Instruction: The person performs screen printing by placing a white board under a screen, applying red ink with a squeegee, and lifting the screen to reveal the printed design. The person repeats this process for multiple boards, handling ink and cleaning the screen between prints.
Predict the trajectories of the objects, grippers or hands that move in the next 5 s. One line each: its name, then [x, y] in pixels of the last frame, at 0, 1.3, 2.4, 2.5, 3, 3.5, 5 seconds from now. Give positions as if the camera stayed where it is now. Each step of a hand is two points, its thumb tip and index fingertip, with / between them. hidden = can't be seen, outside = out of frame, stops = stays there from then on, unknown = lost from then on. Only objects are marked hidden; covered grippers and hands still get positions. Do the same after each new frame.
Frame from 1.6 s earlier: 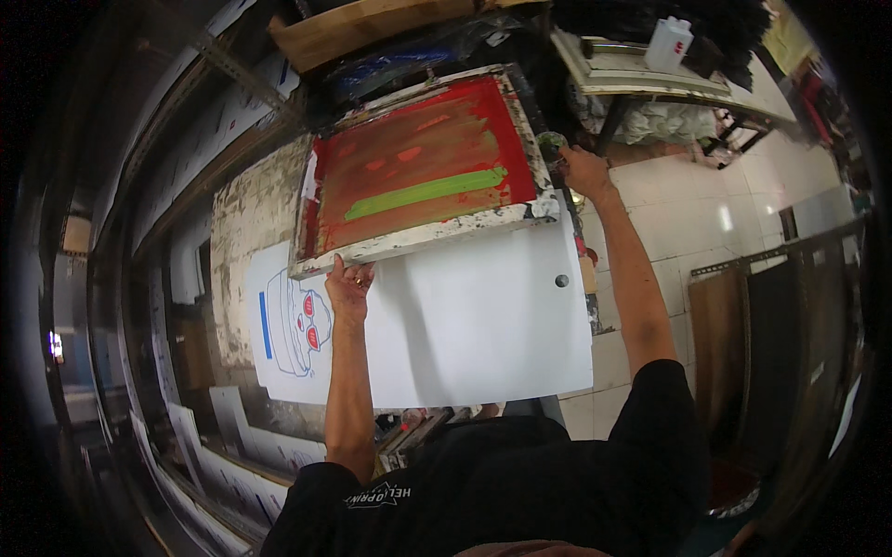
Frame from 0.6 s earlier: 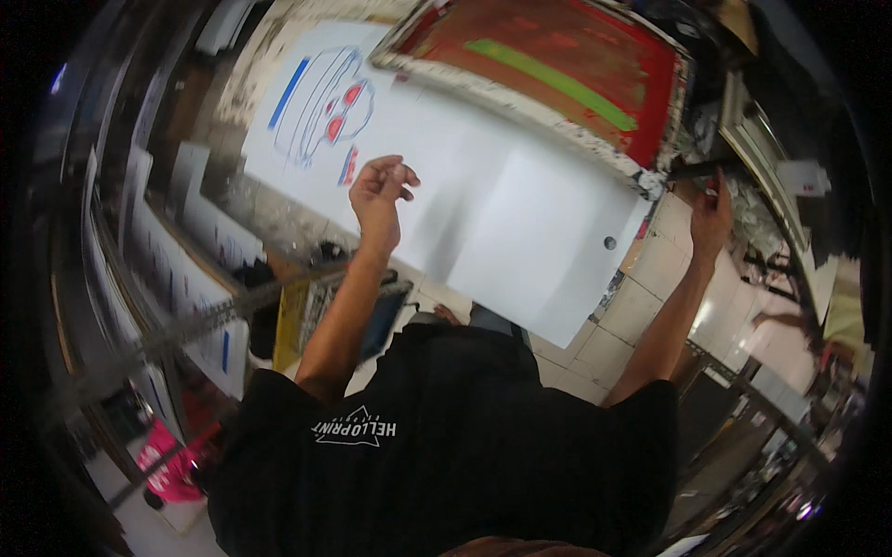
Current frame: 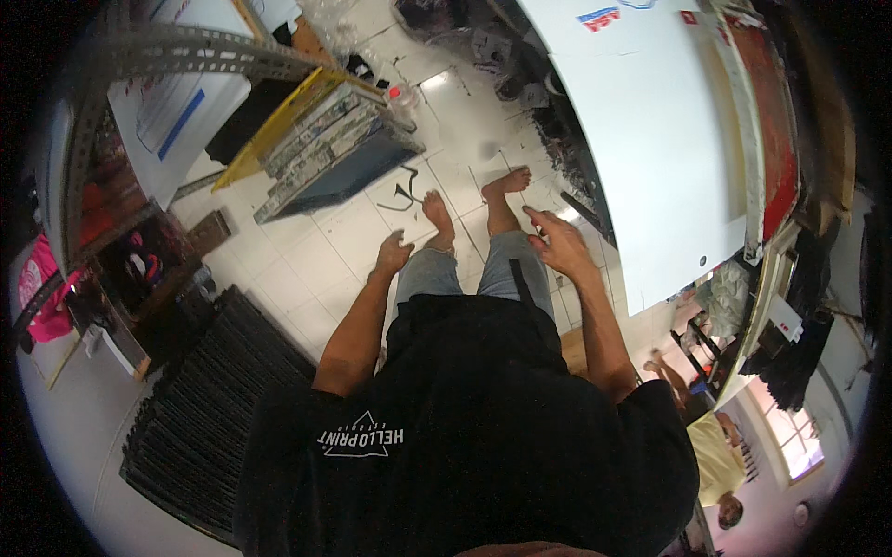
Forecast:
left hand: [412, 244]/[402, 229] [507, 178]/[502, 162] [509, 159]/[510, 144] [510, 158]/[511, 143] [508, 154]/[510, 139] stops
right hand: [537, 240]/[532, 212] [578, 179]/[581, 178] [591, 165]/[604, 156] [592, 164]/[604, 156] [612, 151]/[627, 147] [588, 151]/[600, 146] [581, 153]/[587, 149]

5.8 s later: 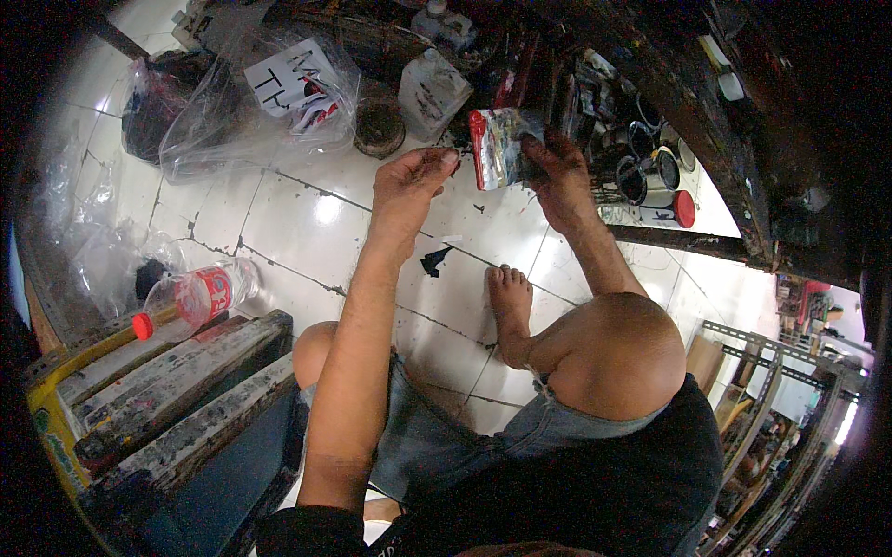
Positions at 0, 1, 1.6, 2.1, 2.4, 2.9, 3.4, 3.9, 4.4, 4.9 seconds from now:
small squeegee with red blade: [505, 148] [486, 179] [483, 183] [485, 180] [491, 182] [492, 178] [477, 169] [430, 172] [520, 401] hidden
left hand: [453, 160]/[453, 157] [465, 178]/[452, 172] [463, 186]/[450, 165] [461, 184]/[446, 164] [461, 184]/[438, 164] [462, 185]/[431, 160] [421, 173]/[398, 156] [349, 248]/[321, 244] [470, 478]/[431, 459] outside/[315, 554]
right hand: [525, 145]/[526, 127] [507, 170]/[496, 161] [498, 171]/[486, 163] [500, 173]/[493, 159] [502, 176]/[494, 161] [507, 174]/[503, 158] [489, 168]/[492, 141] [441, 168]/[436, 125] [564, 423]/[540, 352] unknown

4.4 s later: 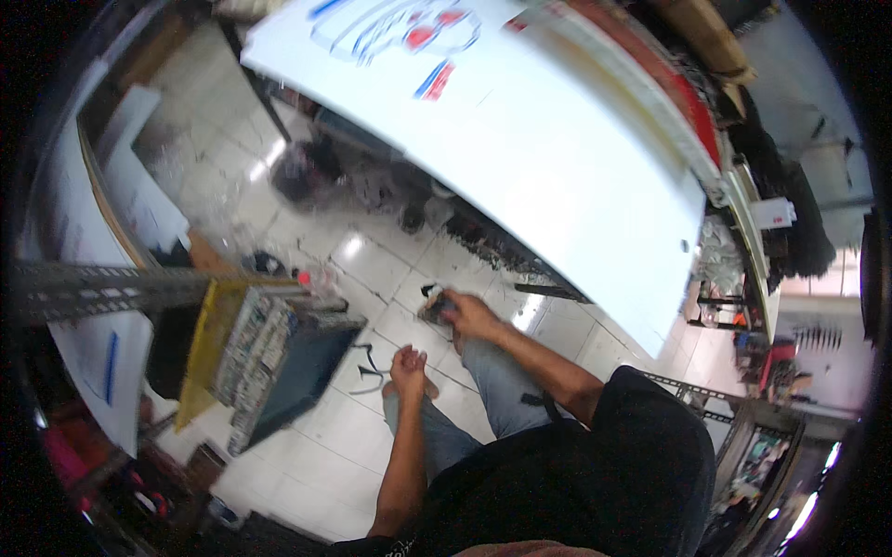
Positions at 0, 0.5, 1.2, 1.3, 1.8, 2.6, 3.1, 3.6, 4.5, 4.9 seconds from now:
small squeegee with red blade: [438, 306] [676, 216] [705, 154] [699, 156] [693, 144] [684, 97] [698, 106] [671, 80] [651, 55] [647, 55]
left hand: [423, 356]/[410, 347] [356, 389]/[348, 385] [326, 369]/[322, 370] [323, 360]/[320, 362] [316, 342]/[313, 342] [304, 381]/[300, 377] [319, 358]/[315, 362] [317, 381]/[312, 384] stops
right hand: [448, 315]/[444, 295] [695, 244]/[701, 216] [710, 160]/[707, 136] [708, 171]/[704, 142] [698, 162]/[703, 130] [689, 106]/[693, 84] [693, 101]/[706, 105] [669, 74]/[674, 74] [655, 57]/[658, 44] [655, 60]/[658, 44]

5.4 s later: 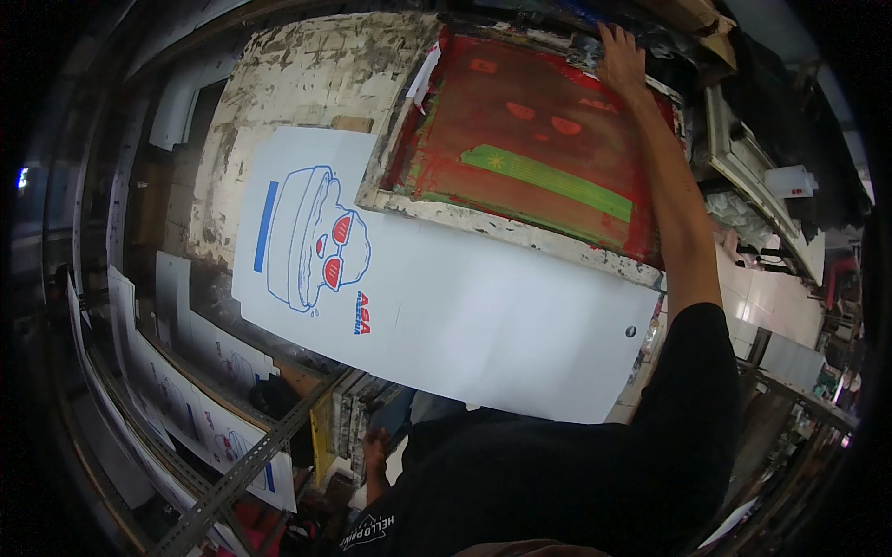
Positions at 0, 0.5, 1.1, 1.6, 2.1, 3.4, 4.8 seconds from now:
red screen printing frame: [530, 142] [530, 142] [530, 142] [530, 142] [535, 135] [546, 128] [584, 58]
white board with printed cartoon design: [439, 285] [439, 285] [439, 285] [439, 285] [414, 271] [419, 285] [435, 271]
left hand: [381, 431]/[382, 435] [373, 397]/[373, 392] [348, 368]/[352, 366] [332, 349]/[338, 333] [324, 342]/[335, 321] [316, 346]/[329, 331] [306, 323]/[323, 310]
right hand: [604, 59]/[601, 23] [654, 168]/[669, 129] [645, 377]/[676, 369] [606, 314]/[639, 302] [584, 259]/[602, 216] [624, 247]/[639, 196] [691, 161]/[714, 104]

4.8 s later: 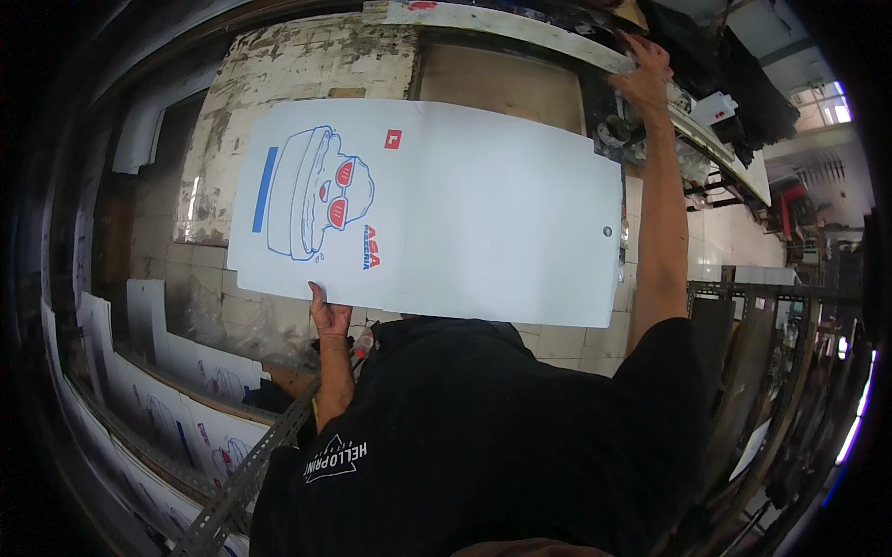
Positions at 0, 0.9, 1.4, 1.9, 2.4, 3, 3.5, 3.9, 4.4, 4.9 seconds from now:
red screen printing frame: [530, 28] [558, 45] [549, 42] [551, 48] [545, 52] [545, 65] [578, 104] [565, 104] [547, 101] [532, 99]
white board with printed cartoon design: [432, 209] [407, 186] [353, 159] [334, 147] [319, 151] [292, 153] [308, 131] stops
small ink-stained cup: [610, 135] [610, 135] [610, 135] [610, 135] [610, 135] [621, 140] [628, 143] [633, 145] [569, 197] [531, 177]
left hand: [311, 282]/[326, 268] [262, 291]/[276, 258] [243, 285]/[247, 265] [260, 266]/[273, 237] [244, 288]/[251, 263] [285, 252]/[310, 241] [423, 112]/[430, 112] [424, 117]/[431, 119] [414, 126]/[427, 130] [414, 137]/[423, 143]
right hand: [616, 76]/[621, 34] [635, 99]/[646, 63] [642, 101]/[654, 64] [642, 102]/[652, 65] [643, 105]/[652, 65] [633, 115]/[644, 77] [598, 164]/[612, 126] [635, 150]/[644, 147] [571, 201]/[575, 196] [544, 214]/[542, 211]

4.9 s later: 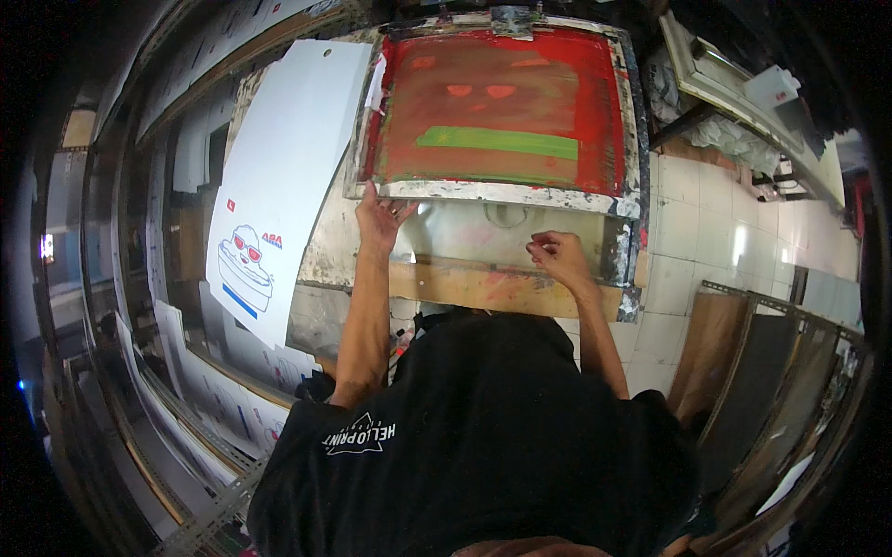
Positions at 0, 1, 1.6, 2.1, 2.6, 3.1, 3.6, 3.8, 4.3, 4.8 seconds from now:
red screen printing frame: [495, 111] [473, 157] stops
left hand: [369, 182]/[390, 178] [458, 398]/[453, 396] [513, 421]/[511, 420] [520, 416]/[516, 416] [524, 414]/[521, 414] [525, 408]/[521, 409] [521, 404]/[518, 404] [520, 403]/[517, 403] [518, 406]/[514, 406] [514, 413]/[509, 412]
right hand: [530, 247]/[534, 240] [490, 340]/[489, 325] [507, 324]/[510, 314] [490, 222]/[505, 215] [544, 216]/[555, 203] [569, 212]/[575, 195] [574, 216]/[579, 197] [575, 217]/[579, 199] [564, 219]/[569, 203] [533, 256]/[542, 241]

